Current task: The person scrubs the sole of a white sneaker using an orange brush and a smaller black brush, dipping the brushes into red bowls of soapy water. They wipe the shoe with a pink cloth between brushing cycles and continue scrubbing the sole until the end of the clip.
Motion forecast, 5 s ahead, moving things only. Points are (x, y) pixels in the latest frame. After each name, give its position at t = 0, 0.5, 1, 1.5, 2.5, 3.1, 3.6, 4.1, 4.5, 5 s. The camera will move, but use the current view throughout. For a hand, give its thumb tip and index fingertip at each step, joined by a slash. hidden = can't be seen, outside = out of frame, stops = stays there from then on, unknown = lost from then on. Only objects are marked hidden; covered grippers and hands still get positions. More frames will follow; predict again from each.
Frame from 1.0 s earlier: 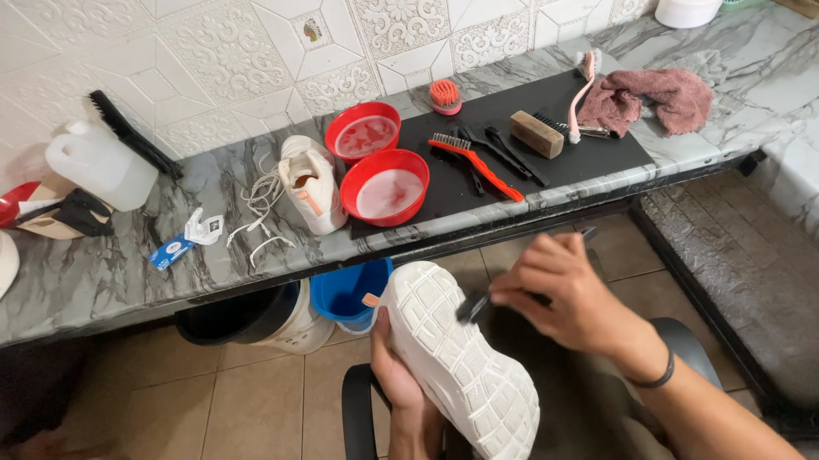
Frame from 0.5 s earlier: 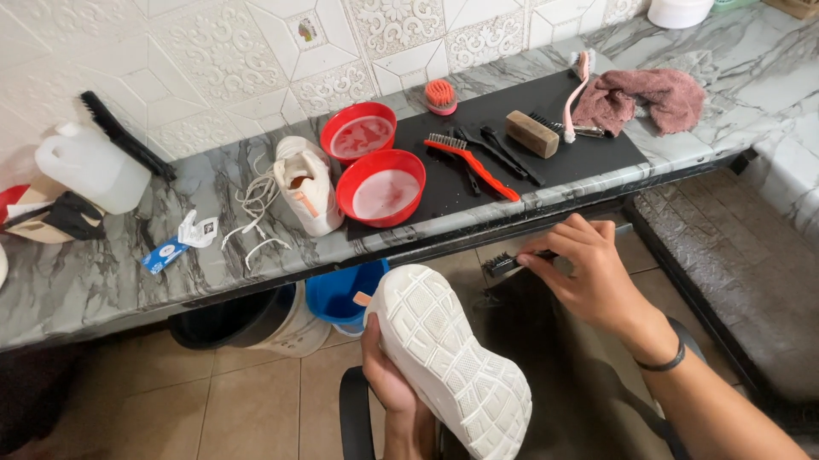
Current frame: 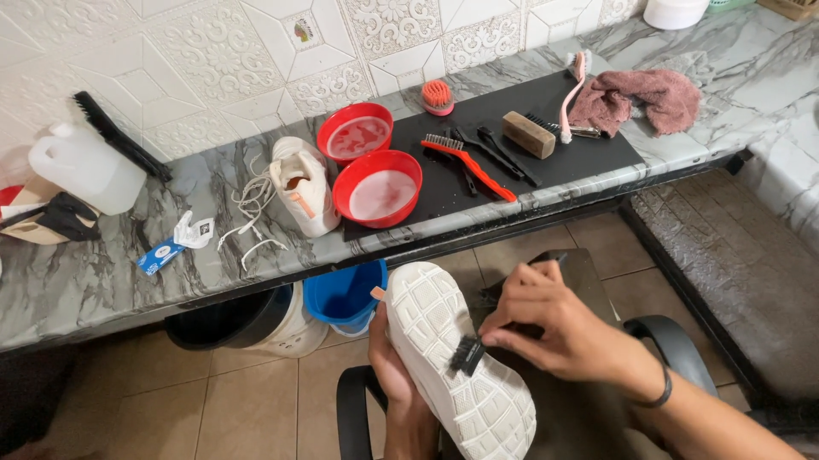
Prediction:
white sneaker with orange heel tab: (457, 362) (470, 359) (469, 360) (486, 364) (494, 374) (494, 381) (468, 350) (443, 350) stops
small black brush: (505, 310) (529, 246) (523, 264) (519, 276) (488, 213) (482, 225) (427, 156) (423, 167) (535, 270) (511, 335)
left hand: (380, 305)/(424, 279) (393, 298)/(432, 285) (398, 305)/(443, 285) (417, 301)/(464, 283) (428, 291)/(461, 276) (429, 291)/(458, 273) (389, 294)/(421, 284) (364, 295)/(402, 283) (363, 295)/(389, 281) (387, 315)/(391, 286)
right hand: (486, 343)/(482, 339) (492, 271)/(496, 266) (491, 291)/(493, 293) (475, 287)/(510, 301) (444, 258)/(480, 269) (431, 260)/(477, 264) (409, 168)/(407, 162) (422, 191)/(396, 184) (514, 272)/(511, 269) (495, 354)/(483, 348)

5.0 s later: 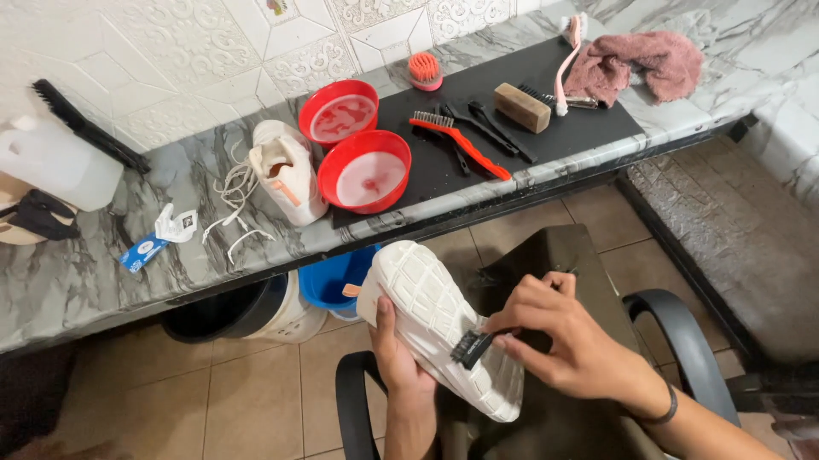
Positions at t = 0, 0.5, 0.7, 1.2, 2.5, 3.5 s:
white sneaker with orange heel tab: (442, 331) (444, 335) (443, 333) (441, 329) (442, 327) (418, 322)
small black brush: (512, 319) (548, 266) (522, 314) (524, 293) (539, 279) (434, 186)
left hand: (382, 304)/(386, 274) (364, 300)/(390, 273) (369, 302)/(390, 272) (389, 293)/(392, 270) (392, 288)/(401, 267) (365, 288)/(364, 268)
right hand: (496, 342)/(483, 335) (532, 284)/(519, 270) (507, 337)/(486, 325) (500, 320)/(486, 307) (511, 296)/(502, 289) (457, 133)/(471, 146)

